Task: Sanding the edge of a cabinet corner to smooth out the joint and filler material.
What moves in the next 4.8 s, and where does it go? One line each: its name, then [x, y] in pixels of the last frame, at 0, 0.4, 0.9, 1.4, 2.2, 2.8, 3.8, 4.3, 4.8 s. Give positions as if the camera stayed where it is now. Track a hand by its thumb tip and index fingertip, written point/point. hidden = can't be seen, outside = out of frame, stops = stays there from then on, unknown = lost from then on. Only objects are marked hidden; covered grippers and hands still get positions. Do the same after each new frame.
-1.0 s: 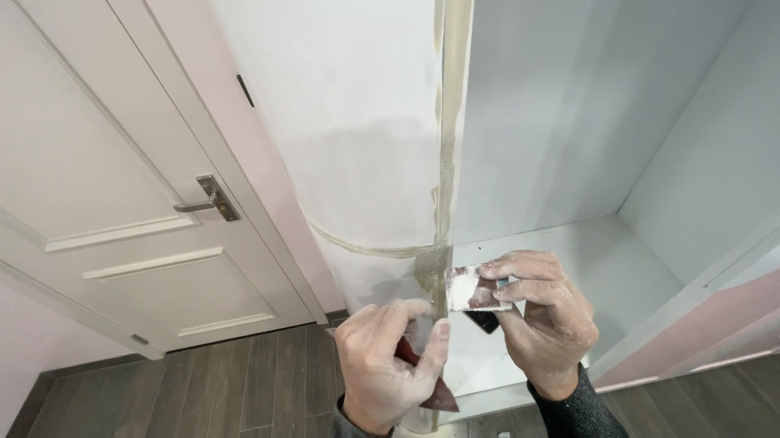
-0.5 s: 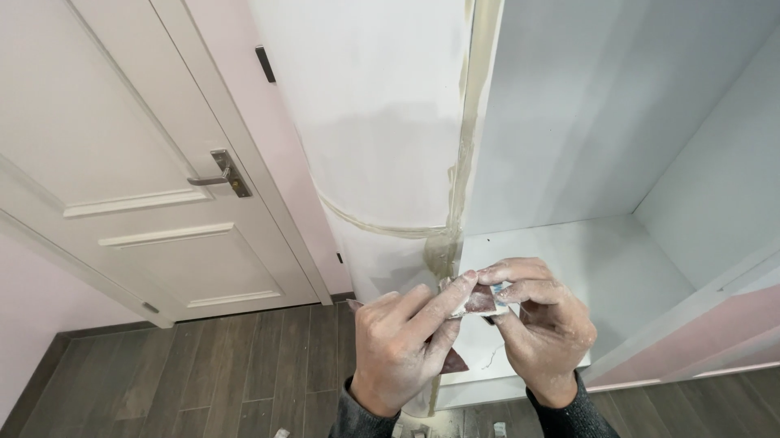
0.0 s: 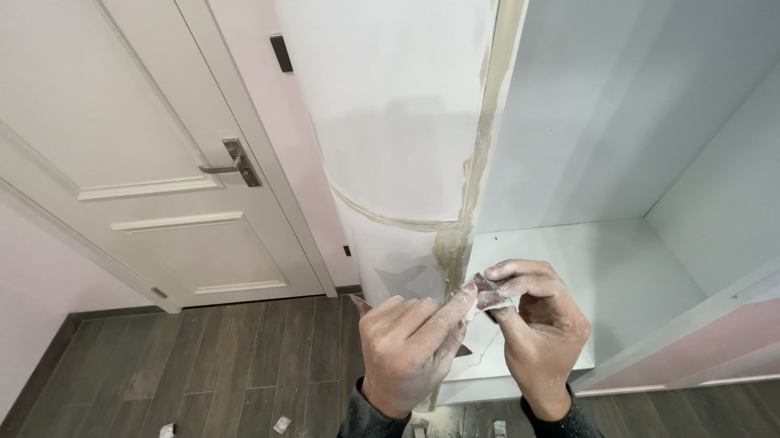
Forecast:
small folded sandpaper piece: [487, 293] [489, 289] [473, 283] [481, 276] [482, 189] [475, 165] [480, 155] [472, 189] [464, 213]
large dark red sandpaper sheet: [456, 348] [451, 374] [448, 366] [453, 352] [414, 338] [415, 341] [411, 325] [418, 315] [410, 318]
left hand: [454, 305]/[469, 290] [485, 317]/[474, 292] [484, 304]/[460, 274] [467, 289]/[472, 258] [425, 275]/[413, 252] [427, 280]/[417, 259] [419, 261]/[362, 210] [423, 255]/[369, 209] [416, 257]/[371, 209]
right hand: [478, 292]/[498, 296] [498, 293]/[503, 288] [485, 291]/[488, 282] [483, 281]/[485, 283] [474, 195]/[495, 195] [469, 165]/[490, 183] [474, 155]/[506, 180] [466, 193]/[492, 215] [462, 212]/[479, 223]

